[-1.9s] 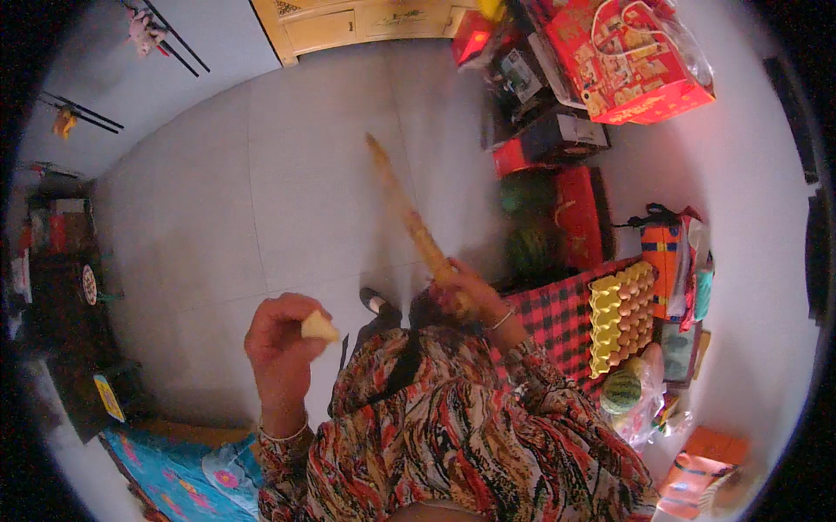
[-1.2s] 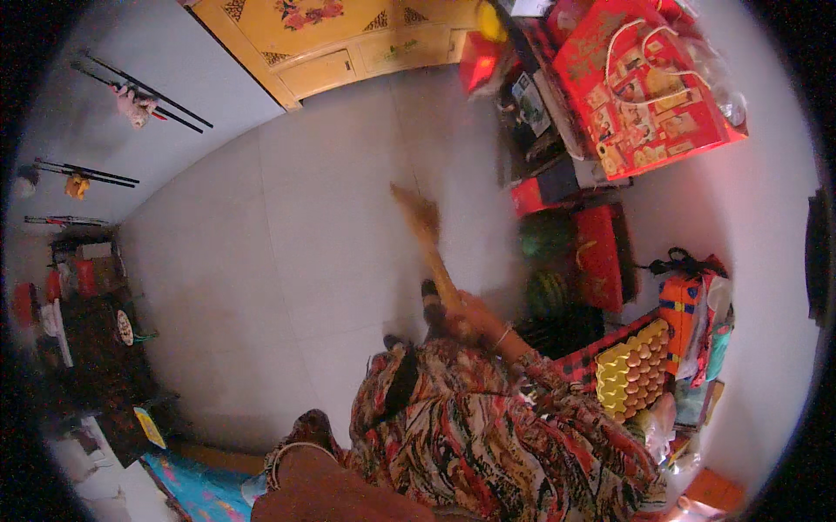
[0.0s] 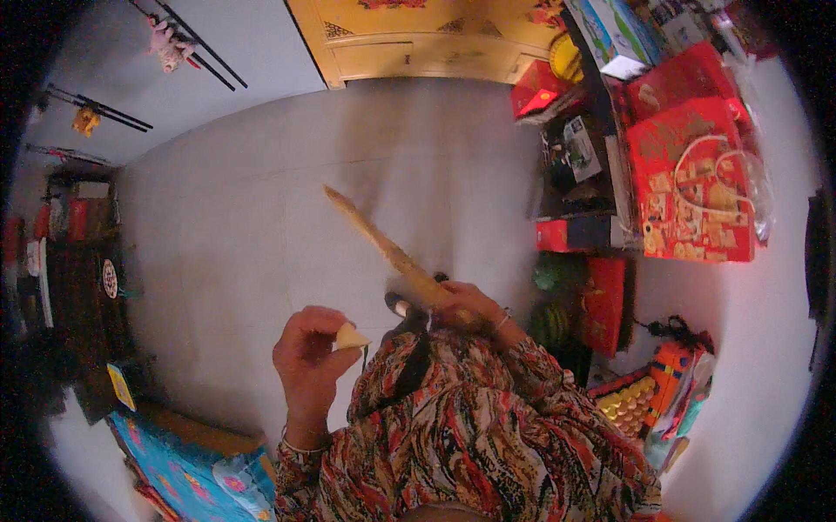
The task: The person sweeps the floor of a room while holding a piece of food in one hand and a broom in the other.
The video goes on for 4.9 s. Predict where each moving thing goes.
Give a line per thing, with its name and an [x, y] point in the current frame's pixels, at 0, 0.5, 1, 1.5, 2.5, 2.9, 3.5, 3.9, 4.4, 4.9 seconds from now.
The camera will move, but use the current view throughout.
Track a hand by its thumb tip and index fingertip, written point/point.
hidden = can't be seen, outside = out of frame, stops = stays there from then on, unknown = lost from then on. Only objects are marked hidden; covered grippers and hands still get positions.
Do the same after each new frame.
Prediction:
straw hand broom: [392, 253] [495, 173] [404, 197] [498, 131] [364, 270] [342, 153] [318, 184] [291, 200] [300, 100] [268, 212]
pale yellow piece of food: [350, 338] [341, 318] [349, 287] [352, 323] [384, 319] [375, 302] [331, 294] [295, 256] [294, 220] [260, 242]
left hand: [358, 353]/[335, 330] [347, 326]/[332, 311] [354, 296]/[339, 284] [358, 327]/[344, 320] [389, 322]/[374, 322] [381, 306]/[370, 306] [335, 294]/[325, 298] [298, 258]/[292, 262] [299, 221]/[294, 228] [265, 241]/[259, 247]
right hand: [441, 307]/[435, 290] [499, 212]/[499, 214] [468, 251]/[460, 232] [500, 159]/[500, 162] [432, 266]/[415, 263] [402, 169]/[390, 165] [373, 200]/[369, 194] [352, 173]/[342, 179] [341, 113]/[340, 112] [309, 177]/[304, 184]

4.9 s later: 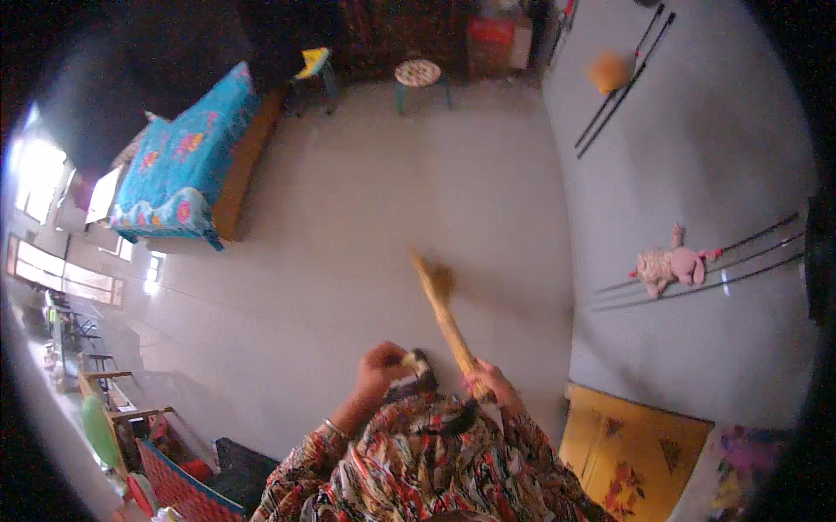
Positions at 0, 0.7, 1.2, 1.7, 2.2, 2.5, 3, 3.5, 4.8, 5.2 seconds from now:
straw hand broom: [445, 322] [553, 290] [451, 267] [546, 225] [478, 213] [455, 182] [550, 153] [474, 151] [501, 112] [504, 88]
pale yellow piece of food: [410, 360] [396, 336] [437, 295] [443, 272] [424, 209] [436, 188] [455, 163] [455, 129] [467, 112] [447, 91]
left hand: [410, 368]/[405, 358] [396, 342]/[392, 334] [434, 300]/[431, 291] [441, 277]/[437, 269] [423, 214]/[419, 207] [434, 192]/[429, 186] [456, 166]/[450, 161] [454, 132]/[450, 128] [469, 114]/[463, 112] [449, 92]/[442, 91]
right hand: [470, 377]/[466, 364] [549, 322]/[546, 323] [480, 317]/[472, 309] [555, 267]/[549, 261] [494, 255]/[491, 253] [500, 217]/[489, 218] [556, 179]/[554, 179] [509, 178]/[500, 177] [540, 127]/[528, 127] [532, 104]/[528, 106]

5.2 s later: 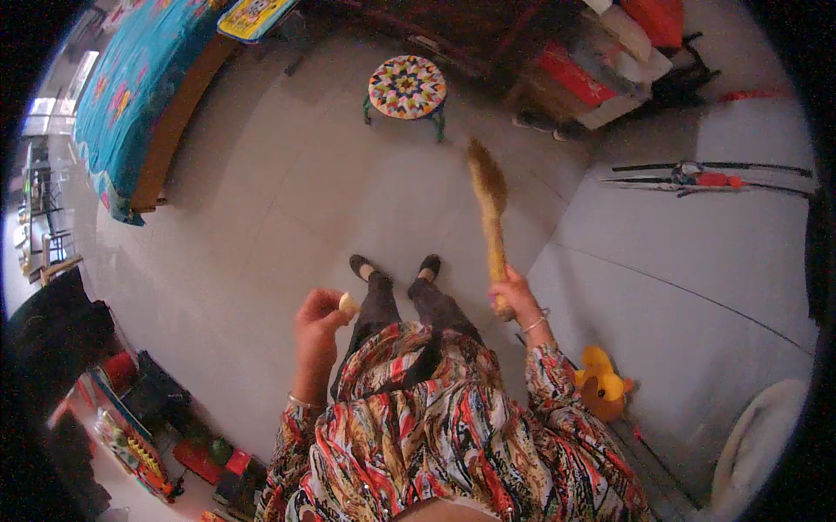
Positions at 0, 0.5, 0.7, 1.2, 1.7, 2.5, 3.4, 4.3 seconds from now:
straw hand broom: [492, 228] [437, 218] [443, 196] [361, 246] [400, 221] [378, 177] [396, 140] [277, 179]
pale yellow piece of food: [347, 304] [329, 306] [334, 315] [282, 279] hidden hidden hidden hidden
left hand: [345, 313]/[341, 302] [330, 314]/[324, 305] [334, 321]/[327, 312] [280, 293]/[278, 271] outside [322, 362]/[319, 350] [290, 362]/[288, 352] [303, 383]/[299, 374]
right hand: [490, 291]/[495, 274] [473, 296]/[477, 261] [455, 254]/[456, 235] [423, 300]/[418, 270] [428, 281]/[425, 260] [410, 229]/[408, 203] [427, 179]/[424, 168] [354, 208]/[350, 174]

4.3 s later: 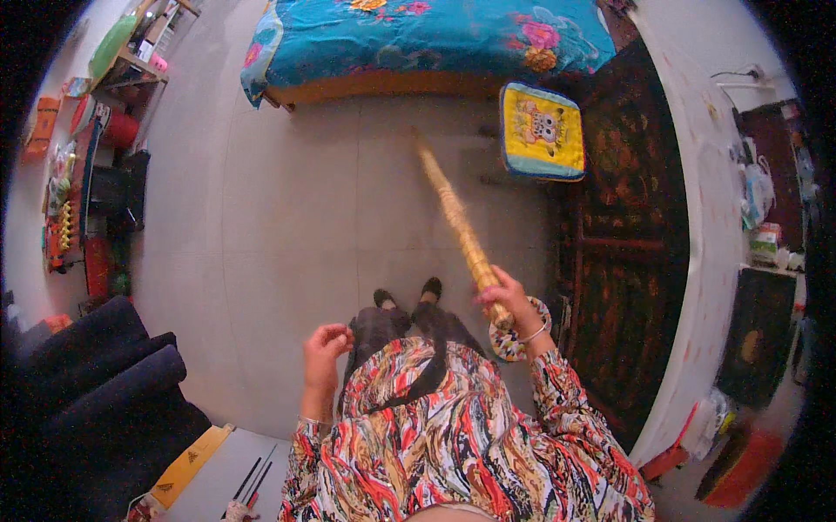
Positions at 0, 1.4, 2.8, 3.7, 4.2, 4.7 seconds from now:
straw hand broom: [460, 224] [414, 235] [338, 389] [324, 319] [320, 265] [310, 272]
left hand: [341, 337]/[342, 329] [311, 365]/[311, 358] [358, 393]/[367, 389] [349, 326]/[353, 320] [335, 260]/[342, 259] [321, 288]/[330, 276]
right hand: [484, 292]/[489, 269] [414, 268]/[418, 261] [356, 320]/[360, 311] [375, 238]/[379, 237] [384, 221]/[389, 218] [375, 228]/[380, 227]

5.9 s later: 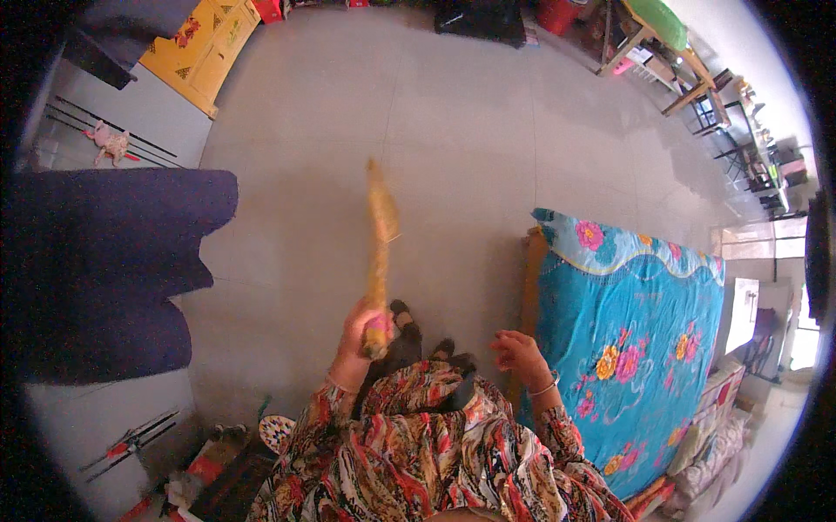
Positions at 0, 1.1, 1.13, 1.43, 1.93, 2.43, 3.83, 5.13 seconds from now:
straw hand broom: [380, 258] [400, 130] [392, 131] [390, 112] [379, 58] [402, 42] outside outside
left hand: [377, 305]/[384, 303] [400, 176]/[400, 176] [396, 173]/[395, 172] [413, 142]/[407, 137] [368, 82]/[370, 85] [405, 56]/[400, 59] outside outside
right hand: [504, 338]/[497, 336] [547, 198]/[537, 203] [548, 196]/[538, 201] [539, 170]/[530, 177] [488, 100]/[483, 108] [492, 64]/[486, 70] outside outside

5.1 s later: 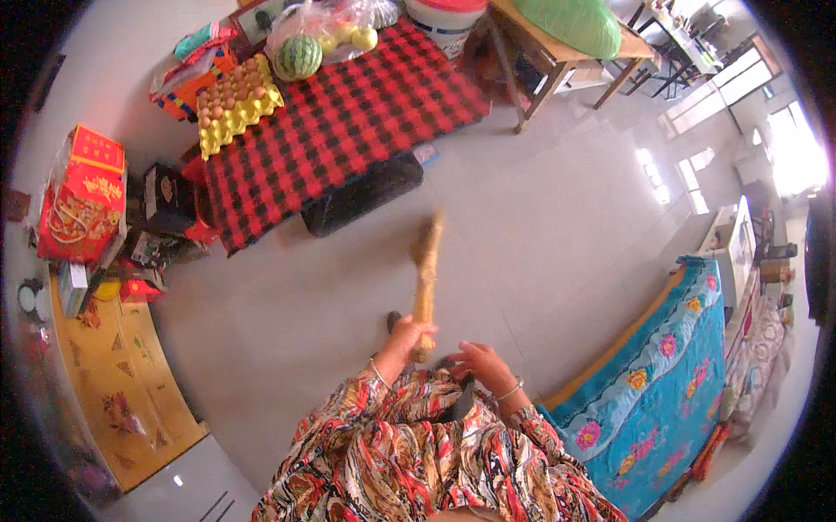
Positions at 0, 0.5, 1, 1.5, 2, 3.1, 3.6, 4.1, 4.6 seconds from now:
straw hand broom: [426, 284] [480, 209] [517, 114] [513, 93] [504, 93] [512, 62] [517, 52] [511, 46] [520, 52]
left hand: [432, 327]/[429, 322] [466, 235]/[465, 245] [419, 70]/[405, 59] [427, 64]/[414, 53] [436, 62]/[423, 50] [441, 57]/[430, 45] stops
right hand: [464, 342]/[456, 347] [488, 245]/[475, 251] [542, 157]/[540, 159] [523, 111]/[525, 117] [514, 109]/[517, 116] [528, 76]/[522, 81] [536, 64]/[524, 67] [526, 53]/[515, 58] [530, 61]/[519, 64]

